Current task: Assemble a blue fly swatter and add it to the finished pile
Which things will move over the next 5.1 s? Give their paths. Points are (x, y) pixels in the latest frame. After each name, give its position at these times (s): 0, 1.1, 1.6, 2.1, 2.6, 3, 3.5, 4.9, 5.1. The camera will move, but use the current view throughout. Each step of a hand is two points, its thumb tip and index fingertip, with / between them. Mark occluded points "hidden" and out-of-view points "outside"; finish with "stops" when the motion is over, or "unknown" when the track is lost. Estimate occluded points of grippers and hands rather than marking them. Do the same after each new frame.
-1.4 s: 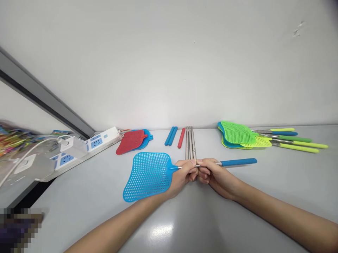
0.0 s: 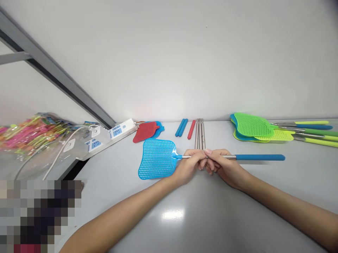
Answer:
blue fly swatter with telescopic metal shaft: (186, 157) (183, 157) (183, 156) (184, 156) (183, 154) (183, 153) (179, 151) (174, 159) (174, 159)
left hand: (206, 153)/(203, 168) (205, 152)/(211, 174) (205, 152)/(210, 170) (203, 149)/(201, 164) (202, 148)/(197, 162) (199, 147)/(193, 161) (194, 145)/(186, 159) (205, 149)/(203, 176) (205, 151)/(206, 175)
right hand: (207, 151)/(214, 172) (205, 152)/(211, 174) (203, 152)/(207, 171) (206, 150)/(205, 164) (210, 150)/(222, 163) (213, 149)/(228, 160) (217, 147)/(231, 159) (207, 151)/(216, 174) (206, 152)/(216, 173)

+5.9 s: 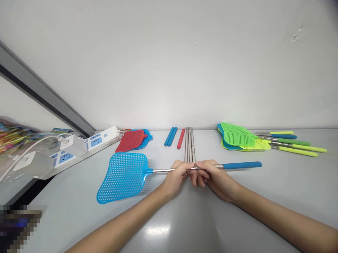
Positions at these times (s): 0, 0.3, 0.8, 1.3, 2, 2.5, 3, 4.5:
blue fly swatter with telescopic metal shaft: (164, 170) (164, 167) (164, 167) (164, 166) (162, 168) (159, 175) (158, 169) (157, 164)
left hand: (194, 163)/(199, 185) (192, 163)/(192, 183) (191, 162)/(187, 181) (187, 161)/(183, 180) (201, 162)/(200, 176) (203, 166)/(202, 178) (198, 163)/(192, 178) (185, 158)/(176, 175)
right hand: (197, 163)/(210, 180) (198, 163)/(208, 180) (203, 161)/(216, 174) (205, 159)/(217, 173) (201, 161)/(207, 181) (203, 158)/(207, 183) (198, 162)/(210, 177) (204, 159)/(215, 172)

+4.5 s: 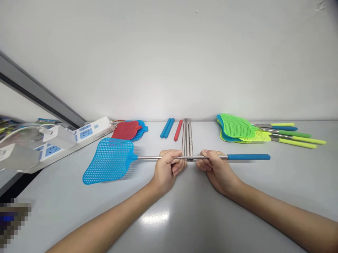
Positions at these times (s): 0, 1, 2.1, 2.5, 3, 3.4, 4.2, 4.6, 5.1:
blue fly swatter with telescopic metal shaft: (152, 157) (147, 170) (145, 167) (145, 168) (145, 168) (147, 164) (147, 164) (150, 161) (152, 163)
left hand: (182, 151)/(172, 169) (200, 157)/(202, 179) (195, 157)/(202, 179) (195, 157)/(199, 181) (195, 157)/(197, 180) (196, 155)/(190, 179) (194, 156)/(189, 175) (194, 153)/(187, 172) (195, 155)/(183, 171)
right hand: (202, 152)/(214, 165) (203, 151)/(205, 177) (195, 159)/(205, 177) (196, 157)/(205, 177) (196, 155)/(204, 177) (199, 154)/(202, 176) (196, 156)/(203, 172) unknown

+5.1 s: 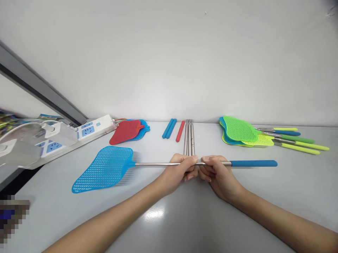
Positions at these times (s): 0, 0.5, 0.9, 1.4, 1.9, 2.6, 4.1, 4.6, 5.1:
blue fly swatter with telescopic metal shaft: (153, 164) (150, 159) (148, 156) (147, 155) (146, 157) (134, 164) stops
left hand: (197, 157)/(185, 173) (193, 154)/(178, 167) (188, 150)/(173, 165) (187, 149)/(173, 165) (192, 152)/(181, 171) (195, 155)/(194, 181) (194, 156)/(196, 184) (194, 154)/(198, 183) (183, 153)/(200, 181)
right hand: (204, 160)/(216, 172) (205, 156)/(219, 169) (207, 151)/(221, 164) (206, 149)/(218, 168) (207, 149)/(215, 169) (199, 157)/(202, 180) (200, 155)/(204, 180) (201, 154)/(205, 179) (200, 155)/(204, 182)

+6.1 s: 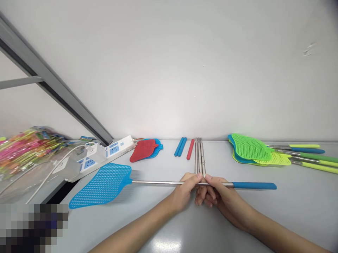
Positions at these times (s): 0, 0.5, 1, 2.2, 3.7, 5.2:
left hand: (201, 171)/(214, 199) (203, 173)/(218, 200) (204, 173)/(217, 200) (205, 174)/(215, 200) (201, 176)/(216, 197) (210, 178)/(215, 201)

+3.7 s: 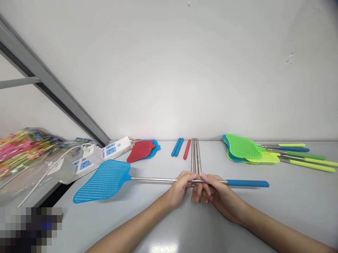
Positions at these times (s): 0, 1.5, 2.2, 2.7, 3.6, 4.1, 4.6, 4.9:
blue fly swatter with telescopic metal shaft: (150, 179) (149, 185) (150, 187) (149, 182) (153, 179) (150, 175) (148, 174) (149, 172)
left hand: (196, 174)/(211, 194) (205, 176)/(210, 198) (209, 182)/(213, 197) (205, 176)/(211, 196) (202, 176)/(198, 194) (196, 173)/(186, 186) (190, 168)/(180, 181) (186, 163)/(183, 182)
right hand: (208, 171)/(214, 196) (206, 172)/(214, 197) (205, 172)/(211, 197) (203, 174)/(212, 193) (206, 175)/(220, 188) (209, 172)/(224, 184) (210, 170)/(226, 182) (210, 169)/(224, 181)

